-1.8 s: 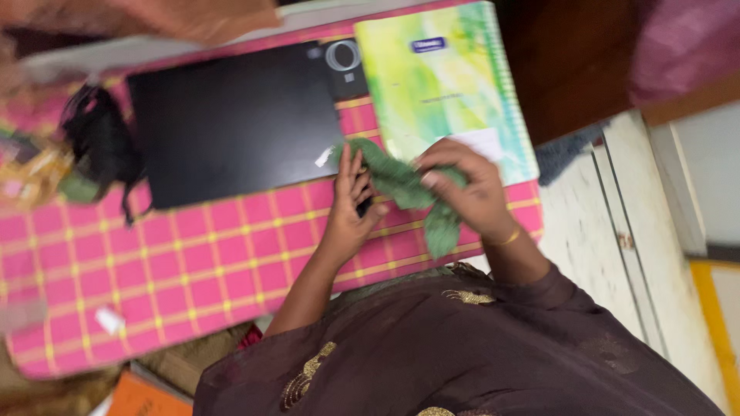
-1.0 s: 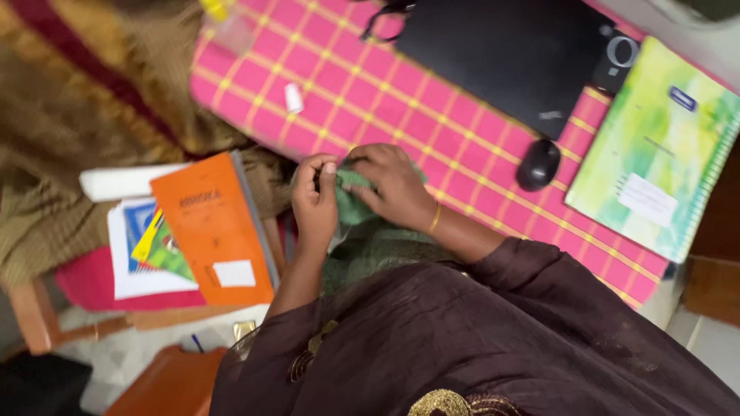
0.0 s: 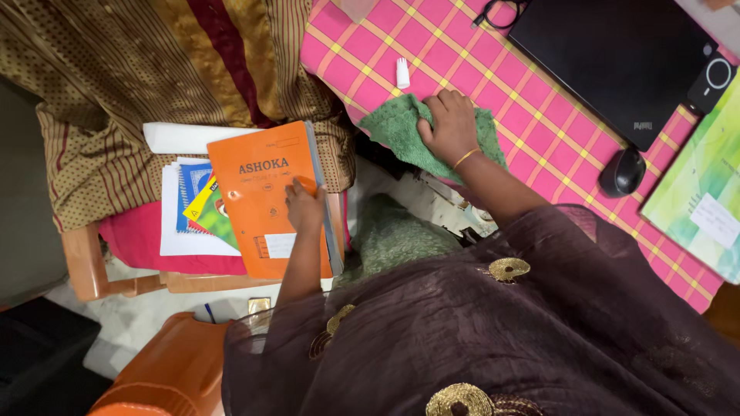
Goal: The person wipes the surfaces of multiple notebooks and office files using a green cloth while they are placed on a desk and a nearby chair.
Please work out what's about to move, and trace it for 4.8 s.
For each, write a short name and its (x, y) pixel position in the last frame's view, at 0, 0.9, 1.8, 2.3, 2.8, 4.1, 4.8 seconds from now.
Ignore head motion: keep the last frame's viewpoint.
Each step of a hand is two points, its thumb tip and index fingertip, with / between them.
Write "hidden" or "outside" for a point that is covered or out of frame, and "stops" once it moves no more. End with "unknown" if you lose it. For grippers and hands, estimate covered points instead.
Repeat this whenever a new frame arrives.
green cloth: (416, 136) (422, 131) (430, 129) (432, 128) (430, 126) (499, 191) (599, 217)
orange Ashoka office file: (266, 199) (265, 199) (271, 206) (262, 205) (227, 170) (436, 114) (503, 116)
left hand: (324, 188)/(292, 178) (262, 196)/(255, 181) (245, 223)/(234, 232) (225, 233)/(218, 239) (189, 235)/(173, 222) (381, 204)/(367, 188) (420, 156)/(417, 132)
right hand: (423, 121)/(427, 103) (432, 119)/(437, 101) (444, 119)/(449, 100) (444, 116)/(450, 98) (441, 111)/(448, 94) (478, 194)/(480, 170) (603, 159)/(566, 138)

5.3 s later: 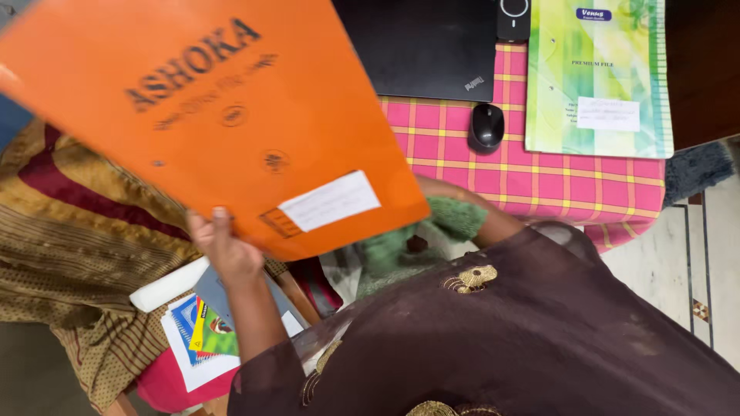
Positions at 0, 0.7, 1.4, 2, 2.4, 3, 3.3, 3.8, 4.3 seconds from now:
green cloth: (445, 220) (567, 190) (633, 194) (673, 216) (626, 207) (623, 210) (629, 211) (557, 189) (544, 17)
orange Ashoka office file: (237, 121) (455, 60) (579, 86) (575, 84) stops
left hand: (225, 207)/(204, 186) (403, 130)/(391, 110) (510, 122)/(502, 82) (514, 174)/(510, 109) (507, 172)/(508, 109) (504, 171)/(508, 108) (507, 172)/(508, 110) (466, 176)/(465, 149) (371, 185)/(366, 170)
right hand: (372, 184)/(359, 152) (550, 153)/(548, 129) (646, 145)/(663, 131) (660, 189)/(694, 153) (605, 182)/(641, 139) (602, 185)/(637, 146) (608, 185)/(643, 145) (545, 168)/(550, 135) (551, 3)/outside

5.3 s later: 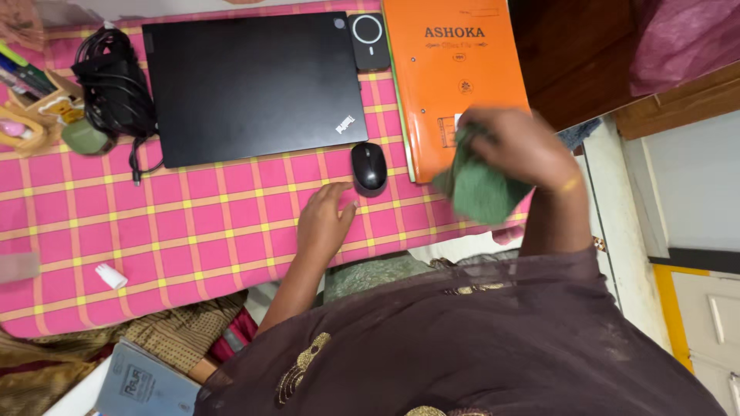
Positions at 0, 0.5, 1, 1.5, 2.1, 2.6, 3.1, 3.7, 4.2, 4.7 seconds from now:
green cloth: (480, 183) (420, 192) (388, 209) (260, 177) (271, 408) (255, 400) (299, 379) (288, 391) (292, 390) (294, 386)
blue-grey Raja file: (148, 386) (148, 386) (148, 386) (148, 386) outside (206, 412) outside outside outside outside
left hand: (355, 205)/(348, 186) (346, 200)/(340, 185) (315, 222)/(312, 208) (256, 298)/(249, 285) (230, 381)/(225, 372) (280, 356)/(244, 367) (248, 401)/(234, 391) (248, 412)/(244, 404) (244, 404)/(246, 398) (262, 398)/(252, 382)
right hand: (475, 142)/(464, 124) (403, 224)/(396, 220) (367, 228)/(356, 217) (294, 194)/(274, 184) (271, 396)/(256, 414) (274, 398)/(258, 412) (286, 379)/(280, 376) (232, 399)/(245, 365) (237, 410)/(246, 367) (245, 403)/(247, 378)

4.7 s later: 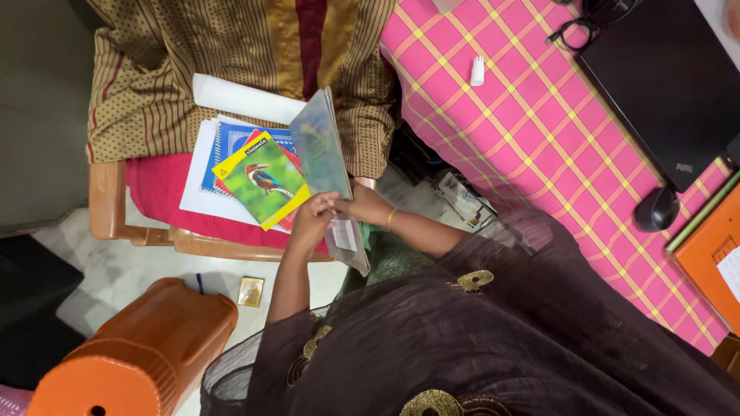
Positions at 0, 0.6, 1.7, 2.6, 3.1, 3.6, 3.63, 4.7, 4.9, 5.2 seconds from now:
blue-grey Raja file: (331, 179) (312, 183) (310, 196) (327, 185) (316, 190) (319, 186) (320, 185) (315, 178) stops
left hand: (333, 215)/(338, 196) (335, 184)/(308, 168) (315, 200)/(297, 164) (302, 190)/(288, 163) (294, 195)/(279, 165) (326, 201)/(300, 167) (326, 201)/(298, 165) (314, 178)/(285, 167) (308, 179)/(285, 173) (301, 179)/(288, 173)
right hand: (333, 205)/(335, 189) (329, 218)/(332, 192) (322, 235)/(323, 199) (350, 212)/(347, 188) (348, 215)/(350, 183) (340, 208)/(342, 187) stops

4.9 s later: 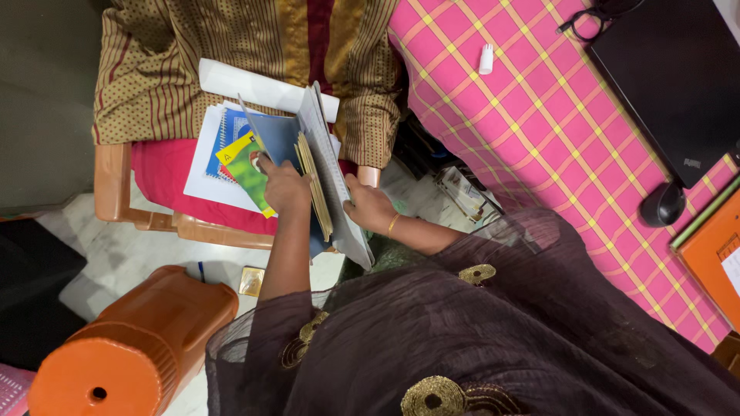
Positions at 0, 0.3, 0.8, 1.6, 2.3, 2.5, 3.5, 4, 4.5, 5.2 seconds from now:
green cloth: hidden hidden hidden hidden hidden hidden (623, 310) (625, 307) outside (684, 400)
orange Ashoka office file: (715, 260) (715, 260) (715, 260) (715, 260) (715, 260) (715, 260) outside outside outside outside
blue-grey Raja file: (314, 176) (314, 175) (321, 173) (330, 165) (418, 127) (474, 126) (664, 169) (635, 160) (689, 223) (687, 231)
green and yellow patterned file: (703, 210) (703, 210) (703, 210) (703, 210) (703, 210) (703, 210) (668, 222) (689, 222) outside outside
left hand: (312, 176)/(288, 171) (304, 176)/(291, 171) (305, 162)/(303, 150) (341, 159)/(312, 129) (360, 168)/(354, 140) (406, 165)/(403, 136) (613, 193)/(605, 152) (605, 172)/(588, 141) (675, 213)/(669, 184) (715, 244)/(716, 222)
right hand: (346, 203)/(351, 186) (345, 202)/(351, 185) (344, 203)/(349, 184) (353, 211)/(352, 179) (489, 198)/(481, 161) (535, 213)/(532, 174) (695, 308)/(669, 293) (697, 295)/(681, 278) outside outside/(733, 376)

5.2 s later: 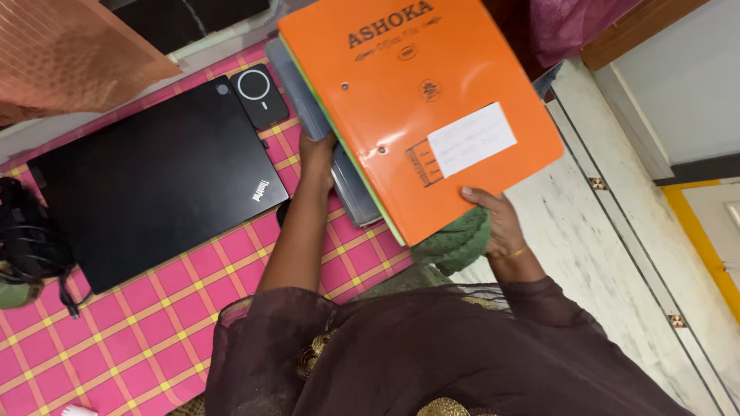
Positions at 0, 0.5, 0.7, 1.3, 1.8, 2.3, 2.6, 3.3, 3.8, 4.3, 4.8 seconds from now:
green cloth: (454, 240) (413, 247) (419, 246) (429, 241) (478, 223) (486, 159) (385, 136) (400, 147) (408, 151) (263, 294) outside
orange Ashoka office file: (422, 104) (381, 114) (380, 113) (381, 109) (380, 114) (373, 112) (377, 105) stops
green and yellow patterned file: (347, 148) (346, 211) (348, 211) (351, 209) (350, 208) (345, 205) (325, 180) stops
left hand: (337, 127)/(323, 114) (318, 129)/(316, 114) (319, 130)/(317, 117) (328, 138)/(321, 120) (328, 142)/(321, 125) (328, 136)/(296, 127) (327, 154)/(299, 133) (311, 188)/(291, 167) (339, 149)/(308, 124) (250, 270)/(242, 253) outside
right hand: (466, 188)/(453, 172) (416, 191)/(405, 187) (412, 192)/(402, 199) (430, 183)/(426, 204) (479, 171)/(482, 178) (515, 131)/(512, 122) (383, 136)/(391, 93) (389, 121)/(401, 113) (385, 155)/(394, 115) (275, 322)/(247, 297) outside

